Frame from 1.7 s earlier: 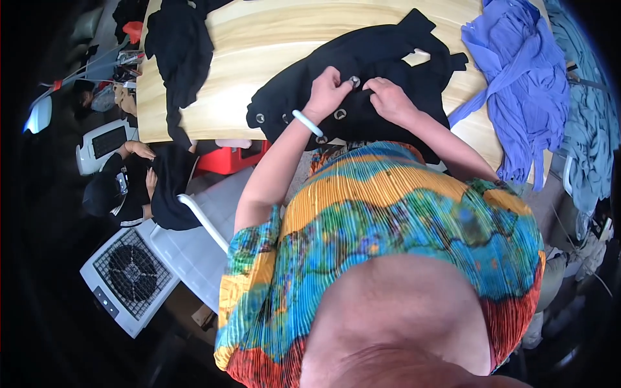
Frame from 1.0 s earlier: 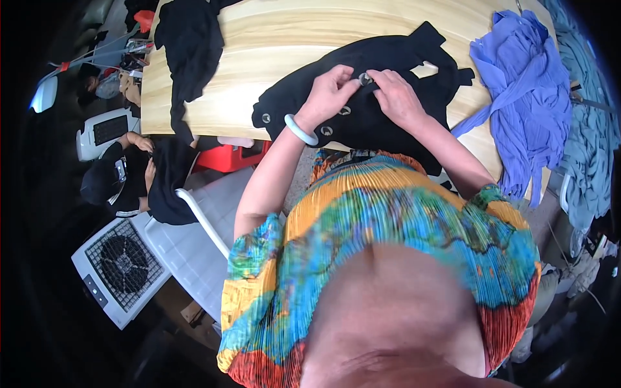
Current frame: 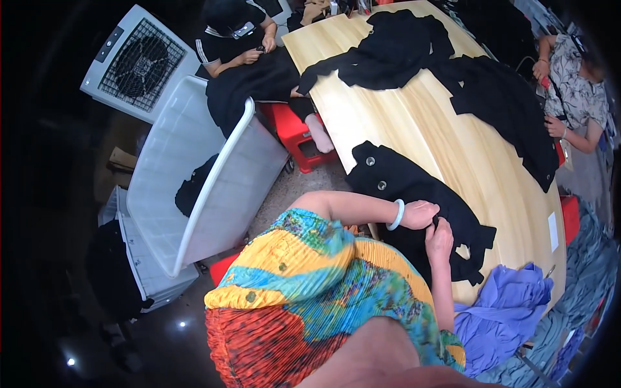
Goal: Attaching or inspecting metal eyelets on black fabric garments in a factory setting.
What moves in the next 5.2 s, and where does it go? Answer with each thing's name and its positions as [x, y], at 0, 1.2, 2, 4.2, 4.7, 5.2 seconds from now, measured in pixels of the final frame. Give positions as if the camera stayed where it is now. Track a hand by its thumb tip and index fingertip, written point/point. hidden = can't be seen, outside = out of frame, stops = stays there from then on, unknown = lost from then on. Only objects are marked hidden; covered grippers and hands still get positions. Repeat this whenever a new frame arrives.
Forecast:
black buttoned cardigan: [419, 206] [417, 222] [411, 224] [413, 225] [410, 221] [413, 215]
left hand: [428, 219]/[430, 215] [425, 232]/[424, 226] [366, 172]/[357, 172] [377, 181]/[391, 167] [367, 160]/[372, 145] [384, 171]/[400, 166]
right hand: [434, 225]/[439, 220] [422, 239]/[426, 231] [449, 279]/[455, 278] outside [402, 281]/[418, 278] [417, 256]/[440, 249]

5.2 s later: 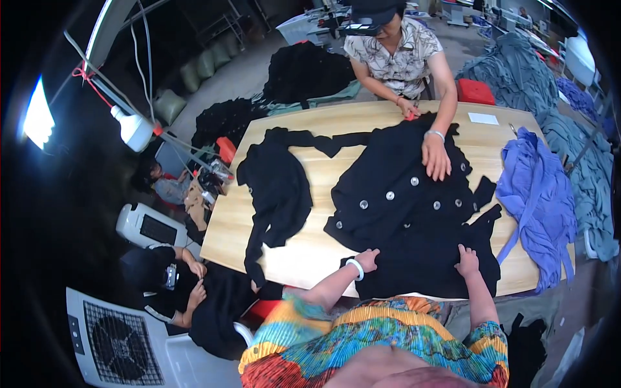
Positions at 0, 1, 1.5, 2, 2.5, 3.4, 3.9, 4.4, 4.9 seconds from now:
black buttoned cardigan: [422, 260] [417, 270] [404, 276] [386, 256] [407, 261] [402, 262] [414, 251] [414, 271] [409, 268]
left hand: [374, 267]/[377, 251] [355, 293]/[358, 288] [364, 259]/[351, 240] [307, 214]/[308, 211] [346, 282]/[352, 277] [363, 251]/[355, 248] [354, 241]/[352, 237] [373, 298]/[378, 292] [343, 267]/[340, 263]
right hand: [457, 269]/[461, 246] [483, 284]/[483, 276] [457, 282]/[457, 259] [467, 243]/[463, 230] [473, 281]/[471, 273] [437, 265]/[436, 257] [494, 244]/[494, 239] [400, 243]/[400, 232] [423, 243]/[418, 236]

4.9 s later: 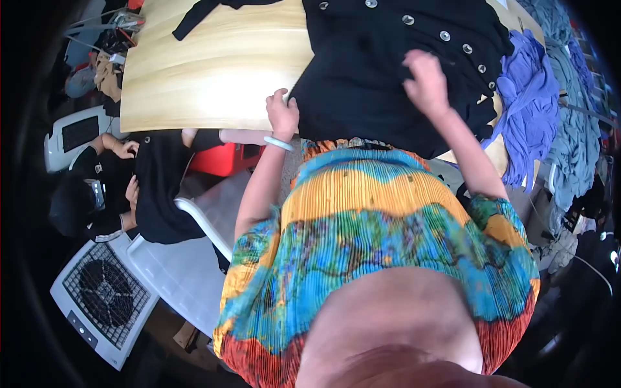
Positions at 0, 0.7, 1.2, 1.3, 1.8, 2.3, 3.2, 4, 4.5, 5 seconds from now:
black buttoned cardigan: [383, 105] [389, 108] [389, 109] [388, 107] [382, 110] [389, 107] [395, 103] [412, 100] stops
left hand: [294, 96]/[289, 90] [320, 85]/[315, 101] [304, 75]/[305, 73] [293, 64]/[295, 60] [308, 71]/[306, 70] [308, 132]/[307, 131] [302, 84]/[302, 89] [335, 77]/[333, 85] [329, 92]/[322, 100] [335, 106]/[336, 98]
right hand: [412, 80]/[408, 69] [426, 83]/[426, 66] [458, 105]/[459, 94] [467, 100]/[467, 89] [438, 99]/[437, 83] [342, 132]/[333, 121] [333, 115]/[332, 108] [343, 87]/[349, 79] [337, 102]/[341, 96] [338, 99]/[340, 101]

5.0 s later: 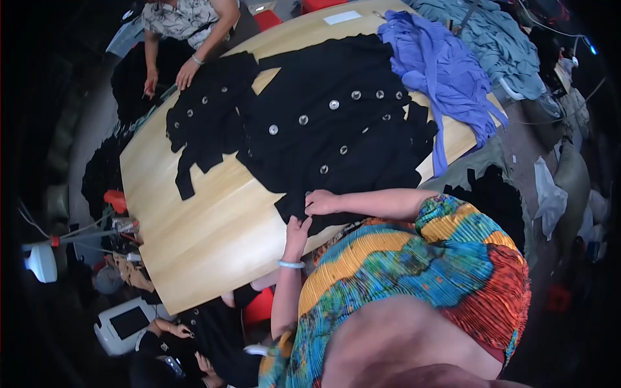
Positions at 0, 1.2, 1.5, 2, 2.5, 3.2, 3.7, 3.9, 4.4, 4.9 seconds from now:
black buttoned cardigan: [354, 173] [347, 179] [345, 182] [346, 186] [340, 192] [361, 176] stops
left hand: [311, 219]/[307, 213] [302, 219]/[299, 212] [266, 207]/[269, 200] [259, 215]/[262, 206] [250, 226]/[253, 217] [317, 212]/[315, 209] [315, 205]/[308, 206] [329, 189]/[321, 188] [333, 189]/[329, 189] [333, 187]/[331, 187]
right hand: [309, 213]/[312, 212] [303, 209]/[300, 210] [311, 215]/[311, 208] [421, 137]/[414, 130] [377, 135]/[370, 126] [388, 118]/[378, 108] [347, 189]/[344, 186] stops

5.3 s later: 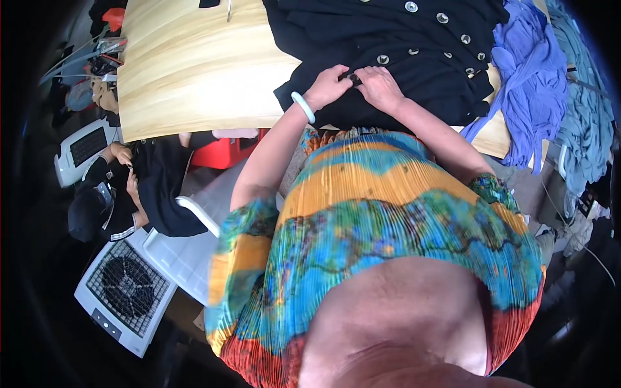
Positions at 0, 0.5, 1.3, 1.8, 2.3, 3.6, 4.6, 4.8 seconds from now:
left hand: [350, 82]/[347, 72] [348, 81]/[349, 69] [346, 86]/[346, 74] [378, 66]/[369, 59] [382, 63]/[378, 60] [360, 74]/[362, 64] [391, 71]/[377, 56] [396, 76]/[376, 61]
right hand: [359, 85]/[361, 78] [360, 83]/[361, 80] [392, 80]/[392, 75] [390, 74]/[387, 69] [390, 73]/[390, 65] [379, 81]/[375, 75] [407, 86]/[402, 82] [405, 86]/[400, 80]

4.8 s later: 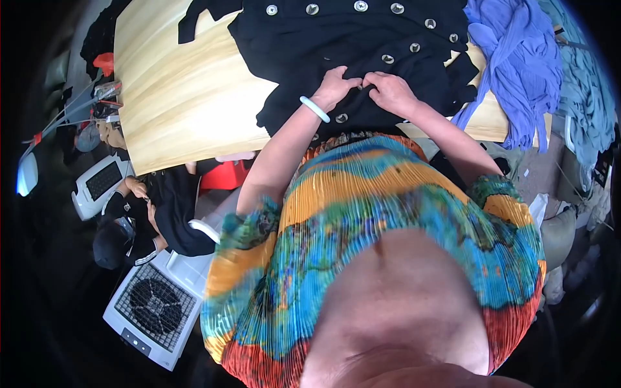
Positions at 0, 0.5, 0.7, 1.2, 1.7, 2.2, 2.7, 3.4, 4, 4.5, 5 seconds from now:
left hand: [365, 80]/[346, 68] [361, 88]/[353, 74] [364, 94]/[355, 85] [358, 86]/[357, 78] [334, 111]/[340, 95] [357, 80]/[351, 83] [365, 82]/[360, 87] [361, 93]/[357, 89] [351, 94]/[349, 88] [361, 77]/[347, 87] [371, 59]/[366, 67]
right hand: [375, 88]/[369, 83] [374, 88]/[373, 83] [371, 89]/[373, 84] [374, 87]/[369, 81] [366, 109]/[362, 101] [380, 101]/[374, 97] [379, 92]/[374, 85] [376, 92]/[376, 90] [366, 95]/[366, 91] [392, 97]/[389, 93] [388, 76]/[382, 69]

